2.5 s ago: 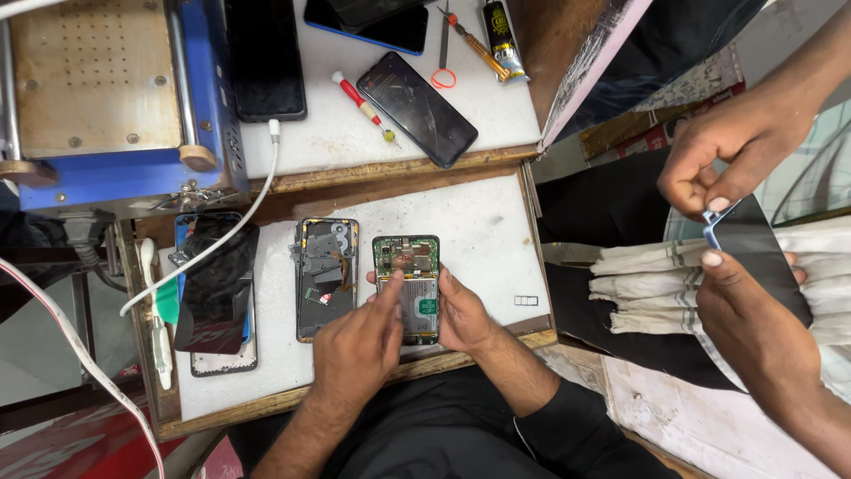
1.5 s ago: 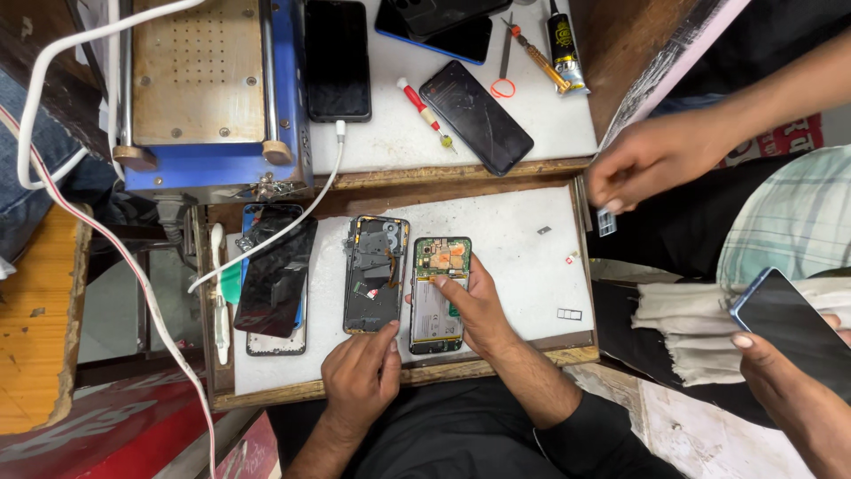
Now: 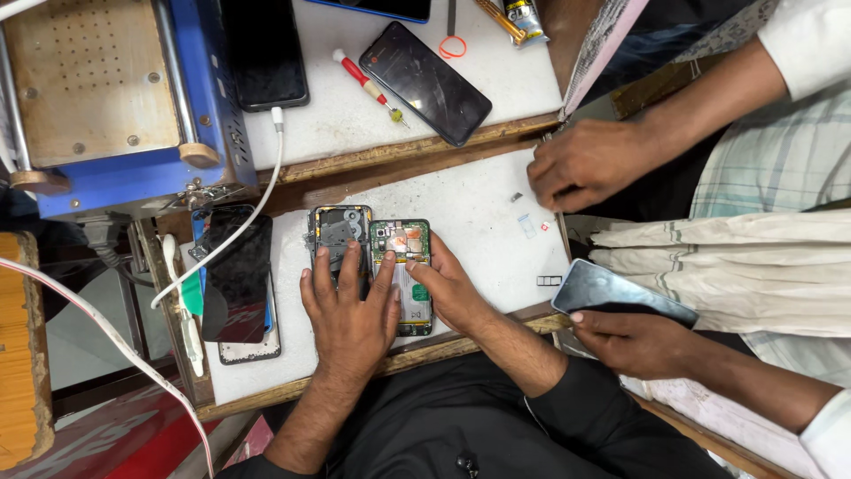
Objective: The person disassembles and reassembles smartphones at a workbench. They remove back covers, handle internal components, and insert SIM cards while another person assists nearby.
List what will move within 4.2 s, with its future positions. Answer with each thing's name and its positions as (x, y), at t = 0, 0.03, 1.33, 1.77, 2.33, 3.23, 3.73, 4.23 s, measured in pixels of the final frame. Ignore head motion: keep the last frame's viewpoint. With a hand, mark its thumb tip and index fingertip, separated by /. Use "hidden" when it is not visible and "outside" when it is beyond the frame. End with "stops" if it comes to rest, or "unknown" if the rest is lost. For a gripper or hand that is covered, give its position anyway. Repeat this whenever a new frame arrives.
opened green phone with exposed battery: (403, 279) (403, 280) (409, 281) (409, 277) (410, 275) (403, 269) (410, 262) (410, 267)
left hand: (396, 293)/(391, 256) (396, 293)/(391, 256) (408, 294)/(397, 256) (343, 333)/(355, 303) (379, 347)/(383, 334) (377, 329)/(381, 309) (412, 265)/(410, 239) (409, 263)/(406, 246)
right hand: (411, 265)/(400, 233) (411, 263)/(400, 233) (414, 258)/(403, 238) (417, 249)/(401, 229) (425, 248)/(406, 230) (431, 244)/(407, 225) stops

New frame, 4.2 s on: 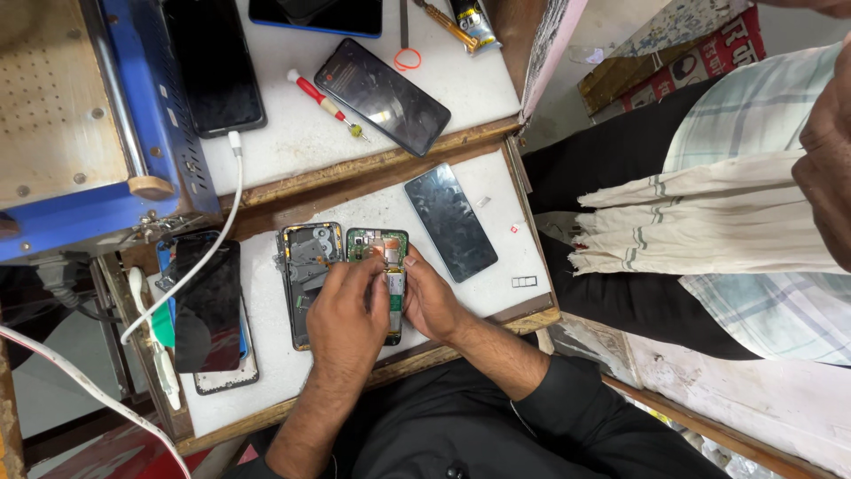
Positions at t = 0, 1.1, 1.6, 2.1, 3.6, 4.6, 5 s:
opened green phone with exposed battery: (386, 282) (382, 288) (383, 289) (387, 292) (394, 303) (393, 298) (369, 285)
left hand: (383, 278)/(378, 262) (329, 348)/(329, 334) (372, 349)/(362, 333) (372, 352)/(362, 343) (363, 362)/(336, 338) (410, 367)/(380, 341) (364, 344)/(352, 315)
right hand: (409, 257)/(378, 247) (397, 268)/(382, 245) (395, 270)/(384, 242) (395, 268)/(382, 245) (400, 266)/(384, 234) (414, 262)/(373, 226) (401, 270)/(390, 228)

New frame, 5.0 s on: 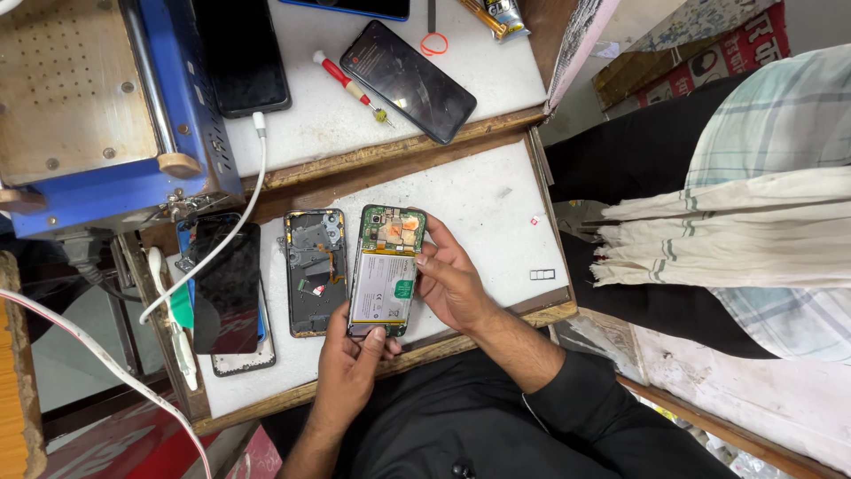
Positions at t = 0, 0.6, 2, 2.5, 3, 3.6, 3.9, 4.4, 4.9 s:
opened green phone with exposed battery: (387, 271) (389, 274) (406, 261) (398, 256) (393, 253) (397, 254) (398, 255) (415, 235) (420, 226)
black phone back cover with orange flex cable: (316, 273) (316, 273) (316, 273) (316, 273) (316, 273) (316, 276) (325, 264) (337, 233) (337, 233)
loose phone display panel: (226, 286) (226, 286) (226, 286) (226, 286) (228, 279) (218, 295) (218, 295) (218, 295) (208, 294)
left hand: (379, 330)/(368, 300) (384, 335)/(371, 297) (391, 333)/(364, 290) (263, 328)/(223, 302) (273, 320)/(216, 289) (356, 314)/(319, 279) (350, 301)/(331, 252) (300, 289)/(270, 249) (258, 328)/(193, 301)
right hand: (420, 257)/(410, 214) (424, 253)/(412, 214) (433, 239)/(430, 203) (426, 238)/(429, 186) (420, 235)/(420, 189) (425, 237)/(425, 187) (428, 242)/(426, 187) (444, 221)/(449, 182) (448, 227)/(448, 184)

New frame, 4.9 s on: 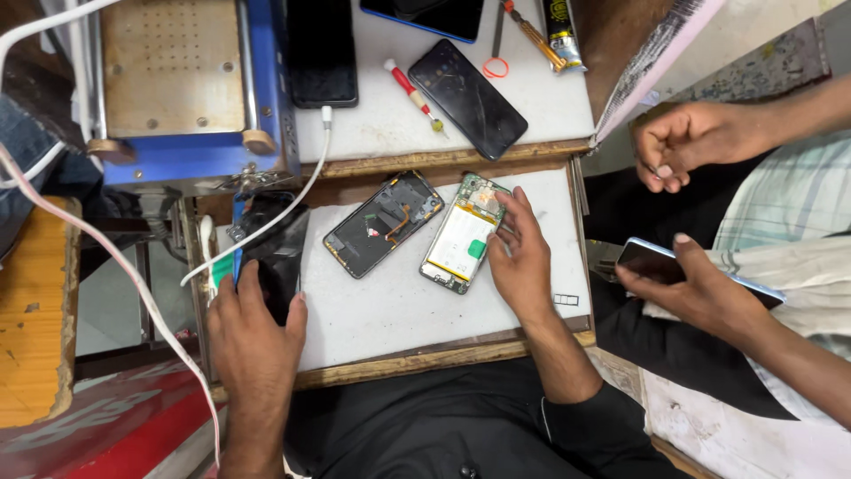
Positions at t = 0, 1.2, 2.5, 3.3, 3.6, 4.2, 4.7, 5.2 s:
loose phone display panel: (274, 259) (319, 335) (473, 332) (426, 330) (349, 313) (242, 264) (236, 267) (236, 267)
blue phone back cover: (239, 239) (239, 239) (367, 330) (363, 347) stops
silver phone midframe with battery: (276, 335) (276, 335) (276, 335) (276, 335) (276, 335) (276, 335) (281, 289) (282, 330)
small phone motherboard: hidden (263, 231) (393, 300) hidden hidden hidden (417, 312) (417, 312)
left hand: (300, 305)/(248, 268) (268, 354)/(319, 336) (361, 378)/(344, 321) (404, 384)/(391, 330) (352, 366)/(331, 318) (261, 292)/(228, 269) (314, 332)/(275, 313) (315, 352)/(292, 331)
right hand: (492, 238)/(499, 197) (405, 329)/(393, 290) (526, 281)/(501, 273) (480, 303)/(462, 288) (430, 305)/(412, 282) (406, 337)/(389, 322) (405, 354)/(388, 342) (366, 353)/(345, 323)

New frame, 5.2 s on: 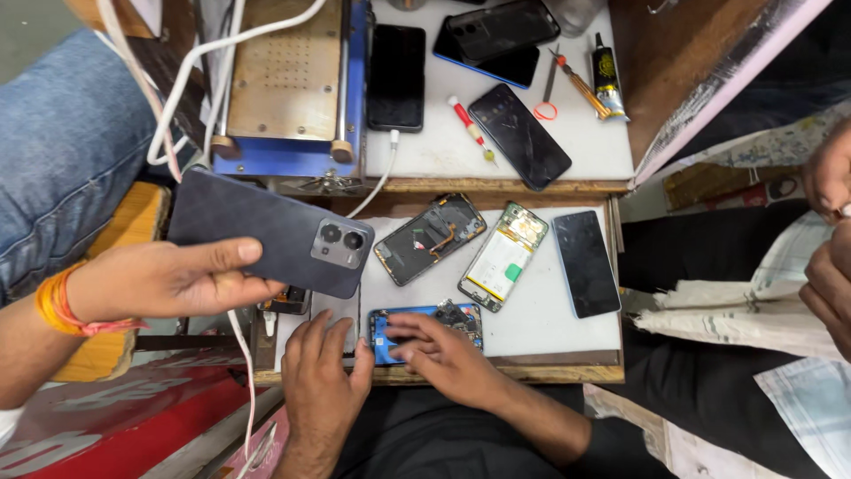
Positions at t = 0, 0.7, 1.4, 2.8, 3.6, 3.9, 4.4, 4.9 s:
silver phone midframe with battery: (335, 317) (357, 318) (429, 335) (532, 327) (516, 325) (516, 330) (497, 332) (499, 345)
small phone motherboard: (459, 321) (459, 321) (459, 321) (459, 321) (359, 301) (306, 273) stops
left hand: (361, 343)/(344, 319) (339, 367)/(355, 347) (392, 328)/(392, 308) (370, 349)/(364, 307) (346, 310)/(341, 292) (298, 284)/(281, 266) (408, 335)/(395, 294) (403, 328)/(395, 303)
right hand: (408, 352)/(392, 321) (378, 342)/(355, 328) (449, 347)/(446, 288) (571, 315)/(513, 285) (551, 309)/(494, 280) (550, 323)/(496, 284) (480, 353)/(516, 279) (500, 354)/(512, 277)

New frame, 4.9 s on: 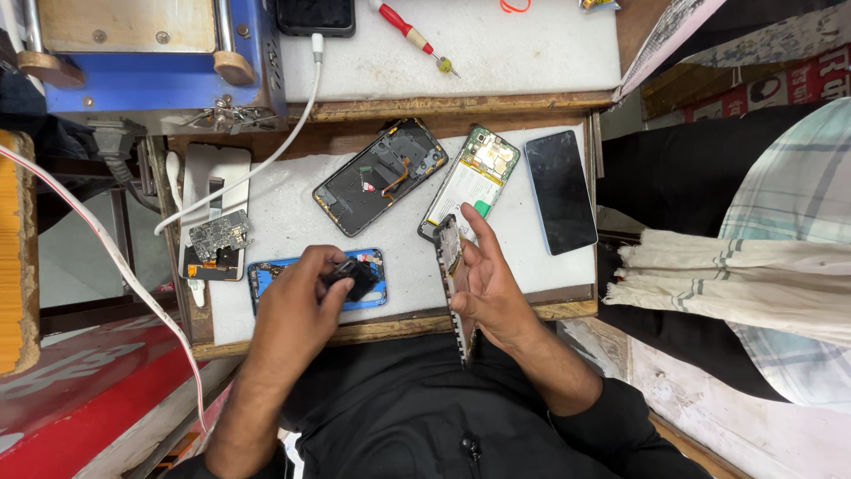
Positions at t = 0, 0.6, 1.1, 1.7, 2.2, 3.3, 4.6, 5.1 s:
silver phone midframe with battery: (456, 289) (446, 298) (437, 295) (464, 268) (459, 279) (436, 302) (386, 345) (390, 346)
small black motherboard cover plate: (351, 277) (306, 283) (279, 278) (292, 291) (303, 289) (306, 287) (329, 290) (337, 288)
left hand: (350, 281)/(337, 254) (287, 305)/(290, 294) (270, 298)/(267, 275) (285, 310)/(306, 279) (293, 306)/(309, 282) (295, 312)/(307, 279) (324, 317)/(323, 289) (323, 324)/(332, 286)
right hand: (455, 302)/(468, 209) (452, 282)/(435, 227) (450, 274)/(443, 229) (481, 247)/(482, 202) (473, 253)/(473, 209) (443, 287)/(442, 231) (341, 299)/(340, 297) (346, 296)/(341, 294)

